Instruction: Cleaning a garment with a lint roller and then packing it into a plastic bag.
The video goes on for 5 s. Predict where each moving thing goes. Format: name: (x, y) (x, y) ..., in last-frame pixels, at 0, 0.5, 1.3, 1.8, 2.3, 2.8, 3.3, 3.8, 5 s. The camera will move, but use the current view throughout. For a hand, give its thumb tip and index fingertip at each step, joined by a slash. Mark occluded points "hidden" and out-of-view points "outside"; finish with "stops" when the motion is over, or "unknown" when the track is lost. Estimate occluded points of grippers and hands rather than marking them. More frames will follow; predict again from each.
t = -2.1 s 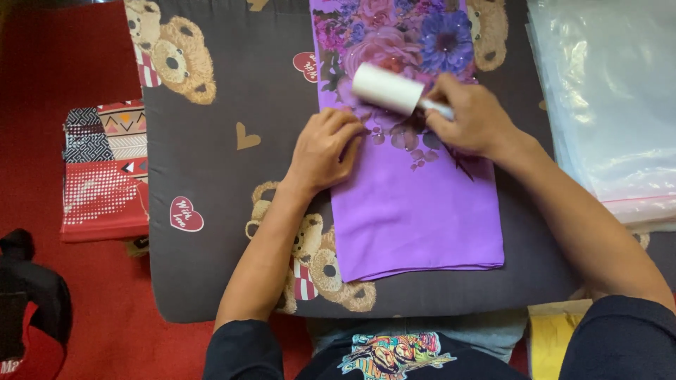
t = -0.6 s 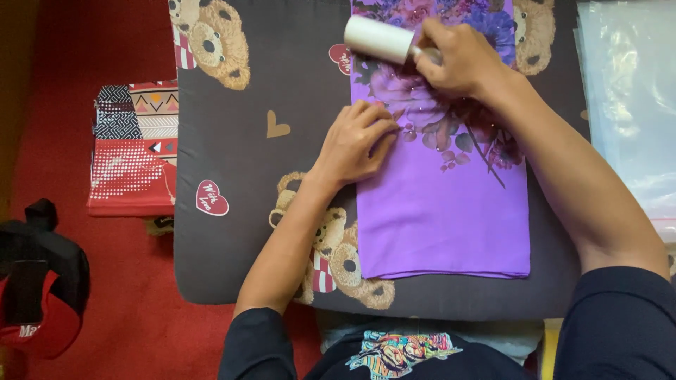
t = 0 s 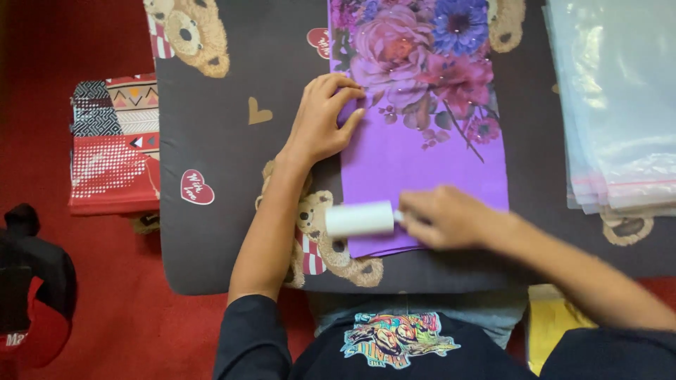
white lint roller: (368, 220) (417, 236) (511, 210) (471, 214) (528, 144) (490, 139) (477, 186) (475, 182) (412, 206)
purple floral garment: (419, 121) (419, 121) (419, 121) (405, 133) (409, 117) stops
left hand: (361, 112)/(363, 98) (391, 161)/(385, 116) (376, 241)/(379, 215) (356, 235)/(375, 207) (356, 187)/(352, 189) (351, 188)/(342, 186) (382, 194)/(395, 164) (393, 201)/(399, 161) (364, 206)/(365, 196)
right hand: (411, 223)/(403, 209) (449, 264)/(453, 252) (505, 247)/(527, 249) (484, 222)/(490, 213) (503, 179)/(516, 176) (493, 171)/(507, 170) (491, 230)/(501, 217) (493, 219)/(498, 218) (446, 231)/(449, 222)

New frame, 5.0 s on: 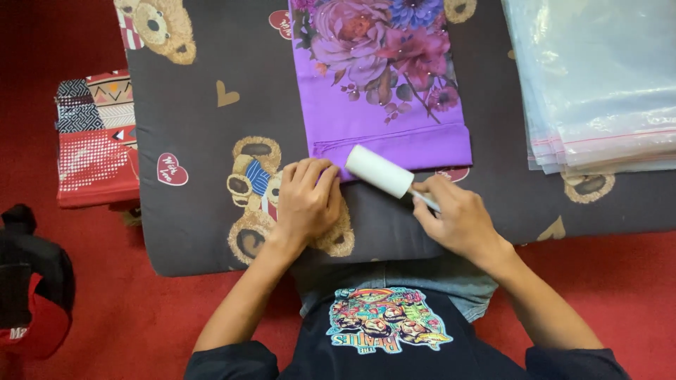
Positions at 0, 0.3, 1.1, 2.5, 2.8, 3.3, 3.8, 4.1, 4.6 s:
white lint roller: (387, 175) (397, 139) (345, 166) (470, 138) (444, 153) (434, 166) (440, 226) (411, 162) (351, 133)
purple floral garment: (380, 87) (380, 87) (380, 87) (380, 87) (380, 87) (380, 84) (387, 119) stops
left hand: (340, 176)/(341, 166) (335, 186)/(333, 168) (350, 195)/(349, 167) (356, 185)/(342, 139) (341, 192)/(347, 160) (335, 176)/(346, 151) (342, 222)/(355, 202) (354, 231)/(354, 206) (355, 222)/(345, 220)
right hand: (420, 197)/(422, 188) (424, 167)/(427, 159) (381, 179)/(381, 172) (488, 174)/(495, 166) (455, 174)/(473, 162) (451, 156)/(457, 148) (464, 223)/(467, 206) (438, 181)/(443, 173) (383, 136)/(390, 124)

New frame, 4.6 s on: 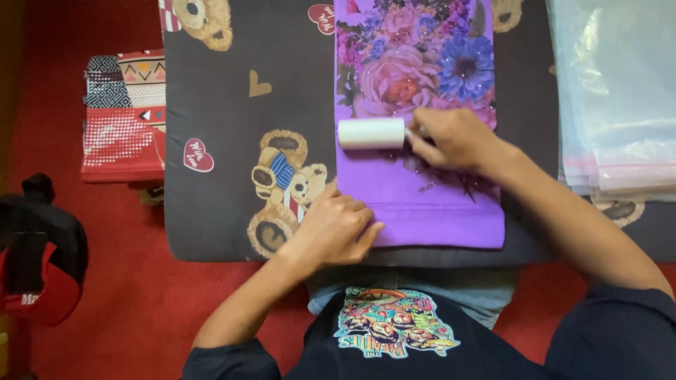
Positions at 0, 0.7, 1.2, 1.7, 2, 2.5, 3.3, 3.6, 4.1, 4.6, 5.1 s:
white lint roller: (378, 134) outside (414, 18) (435, 36) (473, 15) (425, 109) (445, 140) (509, 107) (471, 180) (464, 135) (403, 174)
left hand: (377, 224)/(366, 221) (375, 86)/(370, 48) (374, 84)/(354, 38) (374, 84)/(354, 38) (374, 84)/(355, 37) (372, 88)/(366, 46) (383, 101)/(372, 54) (385, 102)/(374, 56) (387, 103)/(376, 56) (376, 96)/(373, 56) (364, 76)/(367, 52)
right hand: (411, 140)/(419, 128) outside (442, 54)/(443, 38) (465, 77)/(469, 61) (492, 63)/(497, 43) (459, 149)/(461, 133) (479, 181)/(479, 161) (524, 160)/(528, 144) (517, 207)/(513, 198) (498, 174)/(494, 160) (451, 177)/(445, 171)

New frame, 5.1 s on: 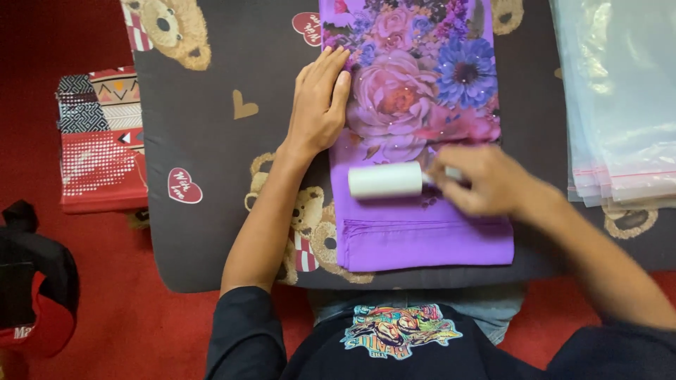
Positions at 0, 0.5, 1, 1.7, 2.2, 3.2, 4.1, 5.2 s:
white lint roller: (394, 180) (374, 140) (367, 78) (467, 153) (453, 249) (560, 85) outside (508, 142)
purple floral garment: (415, 129) (415, 129) (415, 129) (415, 129) (414, 125) (419, 116) (411, 57) (418, 134)
left hand: (346, 79)/(348, 53) (313, 62)/(337, 40) (323, 79)/(328, 68) (359, 108)/(366, 89) (366, 261)/(388, 223) (339, 152)/(345, 141) (331, 16)/(312, 3) (341, 163)/(334, 144)
right hand: (444, 182)/(437, 176) (424, 150)/(416, 139) (418, 78)/(407, 73) (491, 189)/(495, 162) (468, 252)/(483, 236) (512, 134)/(524, 120) (485, 1)/outside (514, 190)/(522, 179)

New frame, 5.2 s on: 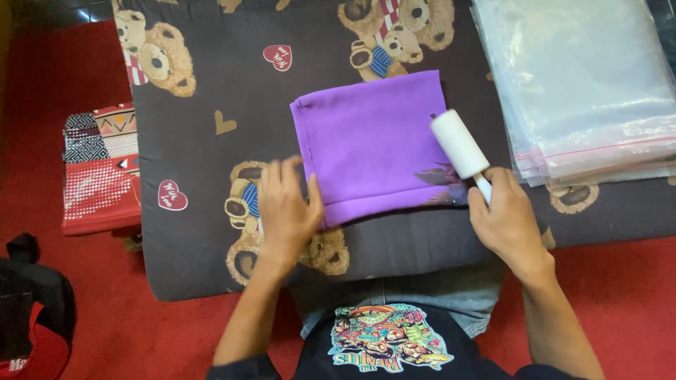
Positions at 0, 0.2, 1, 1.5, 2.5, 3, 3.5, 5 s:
white lint roller: (463, 150) (418, 136) (440, 104) (460, 137) (449, 166) (357, 214) (349, 152) (514, 101)
left hand: (315, 177)/(308, 160) (333, 136)/(340, 110) (341, 123)/(354, 90) (341, 122)/(355, 91) (340, 122)/(353, 113) (322, 104)/(346, 112) (275, 92)/(308, 92) (433, 203)/(445, 186)
right hand: (473, 192)/(480, 182) (438, 182)/(438, 161) (446, 158)/(451, 143) (462, 188)/(466, 175) (458, 212)/(463, 201) (393, 239)/(387, 233) (394, 151)/(382, 147) (508, 149)/(518, 138)

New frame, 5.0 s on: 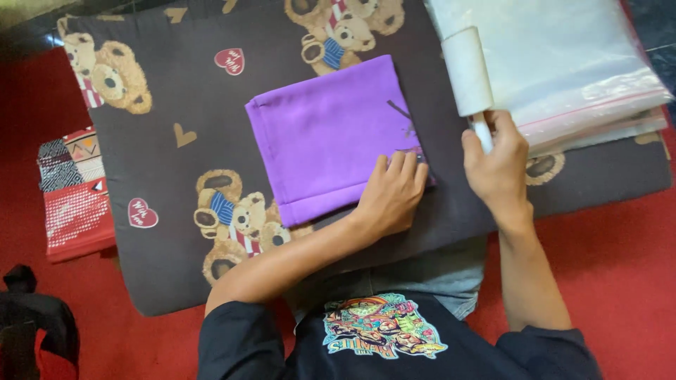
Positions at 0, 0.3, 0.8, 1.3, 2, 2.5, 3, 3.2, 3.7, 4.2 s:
white lint roller: (469, 80) (462, 103) (392, 136) (577, 96) (374, 83) (415, 86) (393, 155) (428, 146) (416, 179) (344, 171)
purple floral garment: (338, 140) (338, 142) (329, 178) (336, 182) (352, 145) stops
left hand: (405, 192)/(413, 173) (413, 176)/(410, 177) (335, 248)/(350, 241) (220, 200)/(210, 170) (308, 120)/(301, 84) (319, 127)/(310, 90) (319, 125)/(308, 88) (320, 126)/(308, 88) (315, 127)/(311, 94) (290, 113)/(312, 98)
right hand: (469, 130)/(478, 117) (456, 155)/(472, 134) (398, 147)/(403, 128) (479, 116)/(516, 109) (395, 138)/(394, 116) (425, 136)/(428, 122) (409, 202)/(410, 188) (435, 196)/(438, 182) (427, 227)/(434, 210) (383, 200)/(377, 190)

